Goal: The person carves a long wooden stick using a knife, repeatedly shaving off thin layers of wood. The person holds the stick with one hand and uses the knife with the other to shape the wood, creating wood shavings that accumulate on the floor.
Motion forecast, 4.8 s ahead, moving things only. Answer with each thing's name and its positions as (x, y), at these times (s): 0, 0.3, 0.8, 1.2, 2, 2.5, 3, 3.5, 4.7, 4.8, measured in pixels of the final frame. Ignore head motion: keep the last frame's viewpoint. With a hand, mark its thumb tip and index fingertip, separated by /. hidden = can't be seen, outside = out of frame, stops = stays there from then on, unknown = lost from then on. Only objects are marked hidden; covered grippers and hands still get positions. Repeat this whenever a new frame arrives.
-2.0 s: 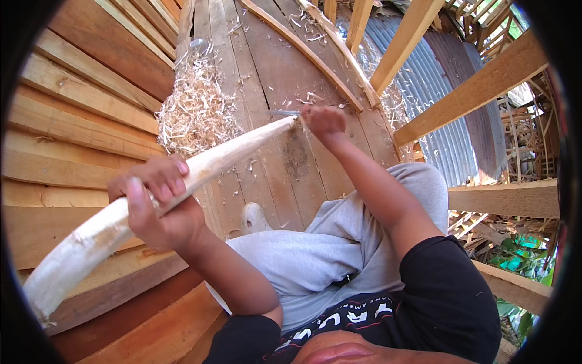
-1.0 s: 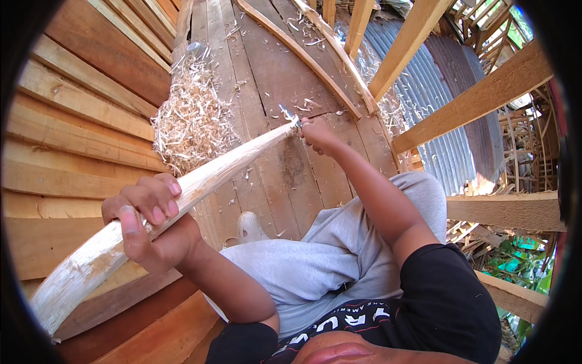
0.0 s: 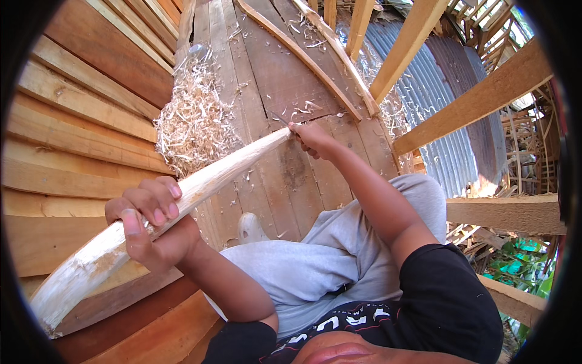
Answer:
carving knife with dark handle: (293, 131) (311, 130) (287, 109) (326, 121) (317, 143) (317, 143) (317, 143) (317, 143) hidden hidden
left hand: (124, 222)/(136, 219) (127, 218)/(139, 219) (129, 218)/(141, 221) (133, 217)/(144, 219) (142, 223)/(140, 214) (142, 230)/(140, 218) (140, 229)/(141, 219) (138, 232)/(140, 222) (134, 230)/(134, 220) (134, 229)/(133, 220)
right hand: (291, 124)/(303, 141) (297, 118)/(307, 133) (288, 102)/(286, 115) (323, 113)/(327, 110) (301, 108)/(298, 104) (263, 104)/(263, 87) (300, 106)/(296, 103) (277, 100)/(289, 90) (241, 90)/(239, 80) (259, 88)/(259, 83)

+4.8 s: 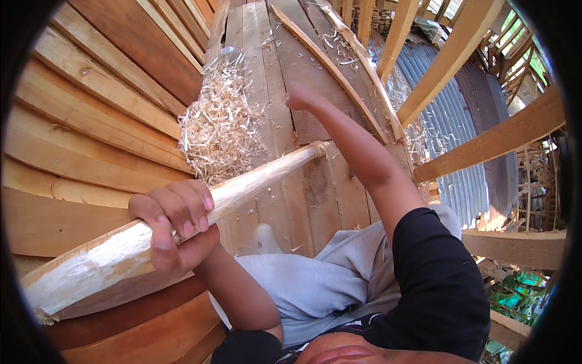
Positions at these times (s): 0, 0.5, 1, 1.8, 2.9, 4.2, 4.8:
long pale debarked wooden stick: (218, 199) (193, 209) (194, 205) (205, 213) (223, 204) (200, 190) (195, 198)
carving knife with dark handle: hidden (366, 158) (365, 228) (371, 183) (360, 184) (337, 192) (328, 202)
left hand: (159, 233)/(159, 222) (176, 205)/(172, 199) (173, 197)/(177, 193) (176, 221)/(173, 206) (194, 192)/(168, 185) (171, 178)/(153, 177) (175, 182)/(154, 186)
right hand: (290, 99)/(291, 94) (359, 150)/(362, 149) (345, 171)/(346, 169) (326, 158)/(333, 152) (325, 152)/(323, 171) (316, 155)/(318, 170) (310, 154)/(315, 170)

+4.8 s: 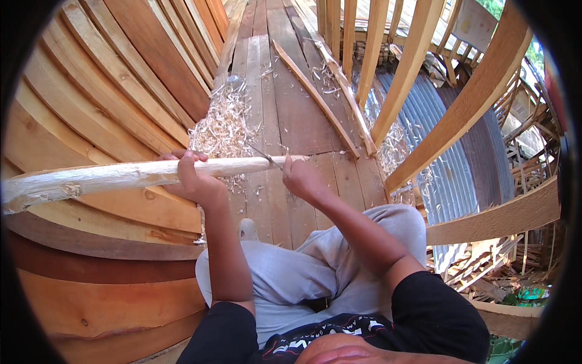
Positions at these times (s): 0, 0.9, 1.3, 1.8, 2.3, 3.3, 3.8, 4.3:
carving knife with dark handle: (276, 164) (276, 163) (268, 167) (295, 160) (305, 163) (286, 159) (310, 163) (279, 164)
right hand: (286, 160)/(292, 176) (286, 157)/(292, 173) (286, 160)/(290, 173) (296, 162)/(299, 169) (306, 165)/(309, 173) (298, 163)/(300, 167) (305, 165)/(309, 172) (288, 158)/(293, 172)

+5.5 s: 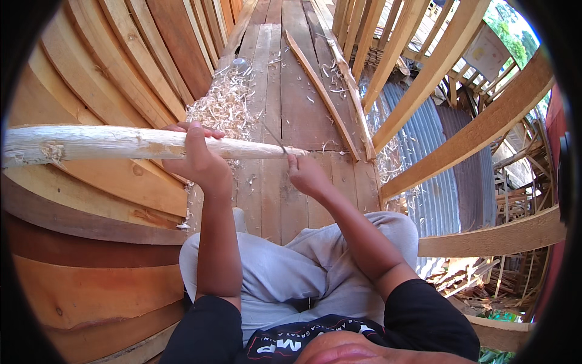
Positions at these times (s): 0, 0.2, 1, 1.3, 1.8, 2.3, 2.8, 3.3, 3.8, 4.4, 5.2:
carving knife with dark handle: (285, 151) (303, 156) (282, 145) (279, 149) (285, 153) (279, 151) (283, 151) (284, 152) (280, 151) (286, 149) (291, 151)
left hand: (194, 124)/(186, 128) (200, 122)/(192, 128) (197, 121)/(190, 126) (198, 128)/(185, 130) (199, 130)/(181, 128) (199, 128)/(183, 127) (200, 128)/(185, 126) (195, 132)/(179, 130) (197, 128)/(182, 128) (203, 129)/(187, 129) (207, 132)/(188, 130)
right hand: (289, 155)/(292, 167) (299, 156)/(300, 167) (285, 147)/(286, 162) (283, 150)/(289, 166) (298, 153)/(296, 166) (296, 149)/(294, 164) (298, 149)/(296, 164) (293, 150)/(295, 165) (296, 149)/(294, 163) stops

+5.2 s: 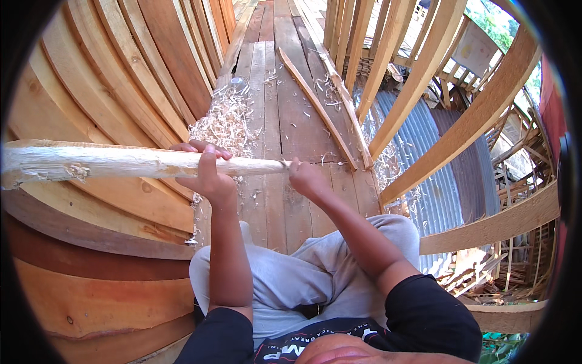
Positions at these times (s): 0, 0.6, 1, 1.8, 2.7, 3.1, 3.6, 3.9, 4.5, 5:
carving knife with dark handle: (286, 165) (306, 169) (302, 165) (280, 171) (301, 170) (287, 167) (285, 168) (296, 171) (279, 173) (297, 171)
left hand: (208, 150)/(191, 149) (209, 150)/(191, 147) (212, 146)/(196, 143) (196, 154)/(181, 151) (202, 152)/(188, 148) stops
right hand: (293, 162)/(296, 175) (303, 167)/(307, 174) (310, 165)/(310, 175) (290, 168)/(294, 179) (304, 167)/(306, 178) (298, 164)/(299, 176) (295, 166)/(298, 180) (305, 167)/(306, 178) (294, 171)/(298, 179) (305, 168)/(309, 176)

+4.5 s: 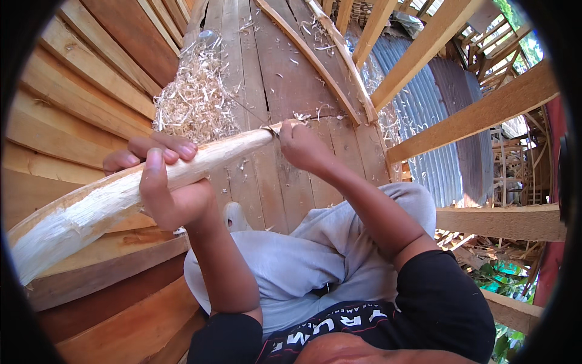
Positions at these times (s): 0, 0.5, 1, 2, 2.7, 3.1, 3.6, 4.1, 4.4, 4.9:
carving knife with dark handle: (274, 134) (295, 129) (284, 132) (302, 127) (286, 129) (279, 131) (270, 131) (295, 128) (277, 130) (281, 125)
right hand: (292, 130)/(297, 139) (305, 125)/(310, 133) (295, 129)/(300, 141) (306, 128)/(310, 138) (294, 122)/(297, 136) (290, 127)/(294, 141) (283, 126)/(285, 141) (302, 129)/(305, 136) (290, 126)/(289, 137) (296, 124)/(297, 133)

